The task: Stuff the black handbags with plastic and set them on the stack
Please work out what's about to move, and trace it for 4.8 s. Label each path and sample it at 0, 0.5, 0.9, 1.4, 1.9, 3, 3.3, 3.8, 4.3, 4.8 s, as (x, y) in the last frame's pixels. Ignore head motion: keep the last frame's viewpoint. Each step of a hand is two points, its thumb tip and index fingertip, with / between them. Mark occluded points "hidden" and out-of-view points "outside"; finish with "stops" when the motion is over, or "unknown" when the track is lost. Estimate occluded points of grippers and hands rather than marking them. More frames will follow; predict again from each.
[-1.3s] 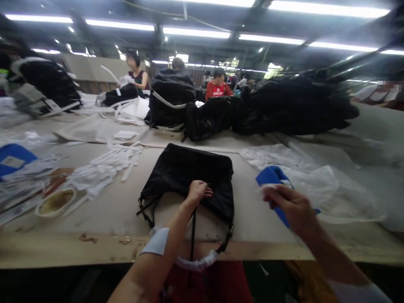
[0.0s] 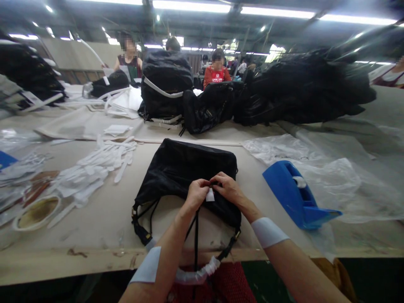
black handbag: (186, 173) (190, 174) (195, 173) (196, 171) stops
small white wrapping strip: (210, 195) (206, 194) (206, 187) (206, 184) (208, 184) (210, 188) (207, 190) (209, 186) (210, 182) (211, 179)
left hand: (209, 190)/(212, 184) (210, 198)/(206, 182) (207, 191)/(208, 187) (211, 187)/(209, 191) (210, 186)/(209, 190) (212, 184)/(212, 185) (212, 184)/(210, 185) (210, 180)/(211, 178) (213, 179)/(211, 176) (208, 184)/(211, 183)
right hand: (214, 185)/(209, 183) (212, 182)/(210, 182) (213, 182)/(208, 181) (212, 183)/(209, 182) (212, 182)/(209, 182) (217, 180)/(211, 174) (218, 178)/(211, 174) (215, 181)/(210, 173) (213, 180)/(210, 179) (216, 179)/(212, 176)

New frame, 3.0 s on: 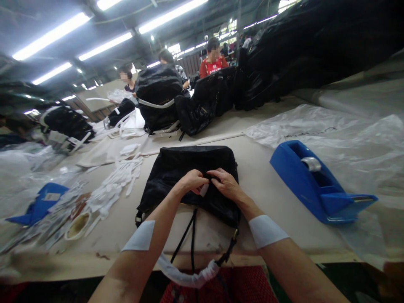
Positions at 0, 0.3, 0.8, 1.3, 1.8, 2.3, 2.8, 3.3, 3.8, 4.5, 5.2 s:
small white wrapping strip: (204, 189) (203, 191) (204, 187) (205, 183) (205, 179) (205, 180) (205, 182) (208, 183) (206, 183) (203, 184) (207, 182)
left hand: (206, 184)/(206, 186) (206, 185)/(205, 186) (205, 180)/(205, 179) (207, 180)/(204, 176) (204, 185)/(206, 184) (206, 184)/(207, 187) (208, 175)/(209, 186) (206, 184)/(205, 187) (205, 186)/(206, 188) unknown
right hand: (212, 179)/(205, 174) (213, 177)/(206, 174) (211, 181)/(204, 174) (208, 180)/(205, 179) (210, 179)/(206, 176) (210, 181)/(206, 181) (212, 182)/(210, 185) (211, 180)/(209, 181) (209, 183)/(208, 184) (208, 184)/(208, 184) (212, 180)/(208, 180)

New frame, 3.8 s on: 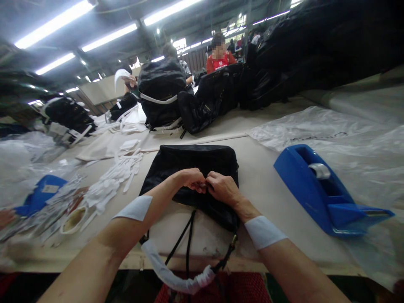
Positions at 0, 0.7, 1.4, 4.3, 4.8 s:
black handbag: (191, 167) (193, 168) (185, 173) stops

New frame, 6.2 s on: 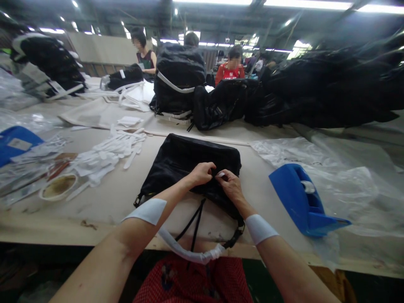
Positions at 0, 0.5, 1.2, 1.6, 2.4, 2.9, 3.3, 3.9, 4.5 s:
small white wrapping strip: (222, 174) (223, 175) (223, 176) (222, 174) (222, 175) (223, 178) (226, 186) hidden hidden
left hand: (208, 177)/(216, 172) (217, 173)/(218, 175) (215, 176)/(219, 179) (216, 176)/(217, 178) (215, 178)/(219, 178) (185, 191)/(190, 187) (219, 182)/(223, 182) (215, 177)/(213, 179) (199, 171)/(205, 170)
right hand: (216, 176)/(217, 177) (218, 176)/(219, 177) (219, 176)/(219, 176) (227, 181)/(224, 171) (219, 178)/(219, 170) (227, 181)/(225, 170) (235, 188)/(239, 181) (236, 189)/(239, 181) (211, 175)/(210, 173)

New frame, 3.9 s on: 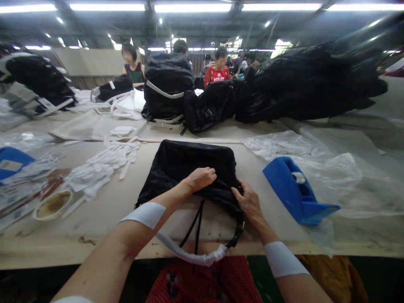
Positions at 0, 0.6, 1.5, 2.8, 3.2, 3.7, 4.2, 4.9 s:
black handbag: (191, 170) (191, 166) (195, 169) (191, 172) (189, 170) (193, 172) (191, 176) (189, 183)
left hand: (211, 178)/(209, 180) (194, 174)/(201, 172) (205, 172)/(205, 175) (181, 177)/(185, 174) (181, 175)/(185, 173) (179, 180)/(181, 172) (182, 176)/(198, 179) (168, 218)/(179, 211)
right hand: (233, 187)/(235, 179) (207, 176)/(206, 175) (213, 172)/(211, 173) (205, 176)/(195, 179) (199, 176)/(195, 179) (229, 182)/(232, 181) unknown

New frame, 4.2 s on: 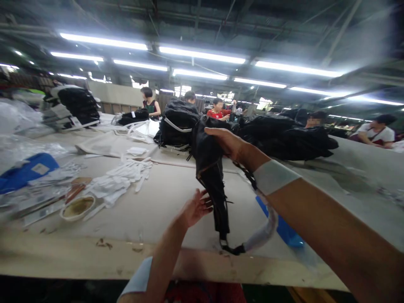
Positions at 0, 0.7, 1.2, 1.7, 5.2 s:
black handbag: (200, 191) (197, 199) (202, 196) (195, 201) (187, 205)
left hand: (198, 188)/(208, 194) (183, 224)/(191, 220) (167, 226)/(169, 232) (188, 232)/(192, 235) unknown

